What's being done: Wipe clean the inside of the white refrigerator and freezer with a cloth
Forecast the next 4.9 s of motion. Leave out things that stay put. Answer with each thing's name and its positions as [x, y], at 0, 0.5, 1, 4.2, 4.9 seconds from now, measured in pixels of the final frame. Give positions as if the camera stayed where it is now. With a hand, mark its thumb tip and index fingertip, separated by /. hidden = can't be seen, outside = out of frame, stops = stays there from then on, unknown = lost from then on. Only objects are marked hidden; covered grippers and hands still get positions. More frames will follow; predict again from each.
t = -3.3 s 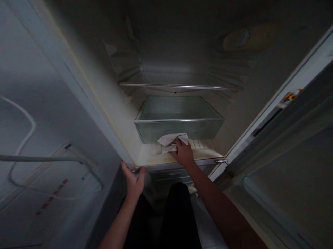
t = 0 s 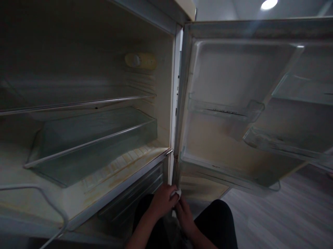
white cleaning cloth: [175, 207] [157, 215] [157, 212] [238, 83] [215, 115]
refrigerator door with clear shelves: [247, 114] [247, 114] [247, 114] [259, 113] [259, 113]
left hand: [176, 196]/[177, 195] [163, 197]/[164, 198] [166, 192]/[164, 196] [196, 173]/[196, 165] [194, 168]/[194, 166]
right hand: [176, 201]/[172, 196] [165, 212]/[168, 203] [167, 211]/[164, 204] [249, 88]/[221, 99] [213, 117]/[218, 110]

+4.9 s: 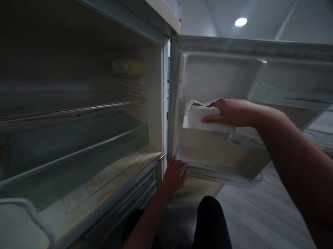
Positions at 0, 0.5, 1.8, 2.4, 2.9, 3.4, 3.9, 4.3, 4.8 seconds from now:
white cleaning cloth: [204, 118] [204, 106] [196, 108] stops
refrigerator door with clear shelves: [241, 114] [234, 113] [234, 114] [235, 113] stops
right hand: [202, 120]/[207, 113] [190, 109]/[190, 103] [182, 109]/[182, 102] [184, 108]/[182, 103] [184, 110]/[182, 103] [183, 110]/[182, 103] [185, 108]/[182, 104] stops

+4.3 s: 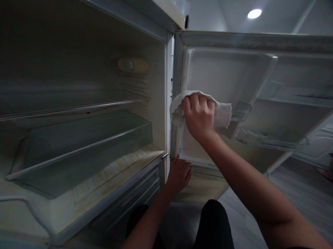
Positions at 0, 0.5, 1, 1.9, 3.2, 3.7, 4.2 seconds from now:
white cleaning cloth: [200, 107] [199, 106] [206, 107] [234, 95] [181, 86] [210, 99] [200, 97]
refrigerator door with clear shelves: [243, 112] [243, 111] [242, 112] [233, 111] [245, 117] [241, 117] [238, 114]
left hand: [191, 169]/[192, 167] [191, 169]/[192, 167] [193, 169]/[194, 166] [196, 165]/[197, 162] [187, 171]/[188, 169] [189, 171]/[190, 169] [191, 169]/[193, 166]
right hand: [187, 107]/[185, 102] [187, 106]/[184, 101] [194, 111]/[192, 104] [244, 89]/[229, 95] [187, 92]/[189, 94] [219, 103]/[215, 101] [201, 104]/[204, 109]

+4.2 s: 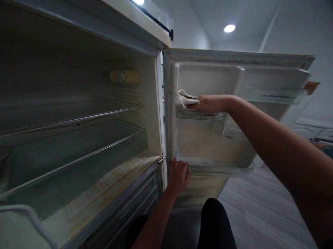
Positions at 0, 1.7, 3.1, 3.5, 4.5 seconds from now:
white cleaning cloth: [189, 102] [257, 79] [271, 113] [242, 121] [258, 126]
refrigerator door with clear shelves: [224, 115] [220, 118] stops
left hand: [188, 169]/[190, 167] [187, 173]/[184, 169] stops
right hand: [190, 108]/[194, 113] [253, 87]/[249, 94] [250, 131]/[243, 131] [261, 121]/[257, 125] [261, 131]/[262, 121]

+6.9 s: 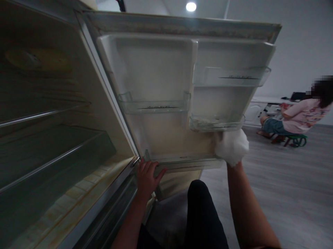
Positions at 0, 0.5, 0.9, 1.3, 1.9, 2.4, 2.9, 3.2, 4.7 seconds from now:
white cleaning cloth: hidden [185, 155] [174, 141] [164, 128] [212, 135] [163, 143] [175, 149] [202, 144] [195, 163]
refrigerator door with clear shelves: [186, 104] [190, 103] [192, 102] [193, 103] [195, 101] [193, 101] [193, 100] [193, 100] [192, 102]

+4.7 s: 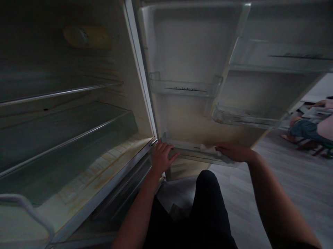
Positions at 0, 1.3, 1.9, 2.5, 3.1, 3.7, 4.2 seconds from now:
white cleaning cloth: [211, 149] [228, 137] [230, 138] [220, 151] [200, 154] [240, 146] [240, 150]
left hand: [179, 153]/[174, 149] [184, 148]/[181, 142] [184, 147]/[181, 141] [182, 148]/[179, 144] [179, 149]/[178, 144] [178, 148]/[177, 145] [177, 148]/[175, 146]
right hand: [216, 148]/[213, 151] [223, 143]/[222, 136] [229, 146]/[230, 138] [220, 142]/[210, 137] [211, 144]/[198, 137] [229, 146]/[227, 141] [227, 151]/[226, 147]

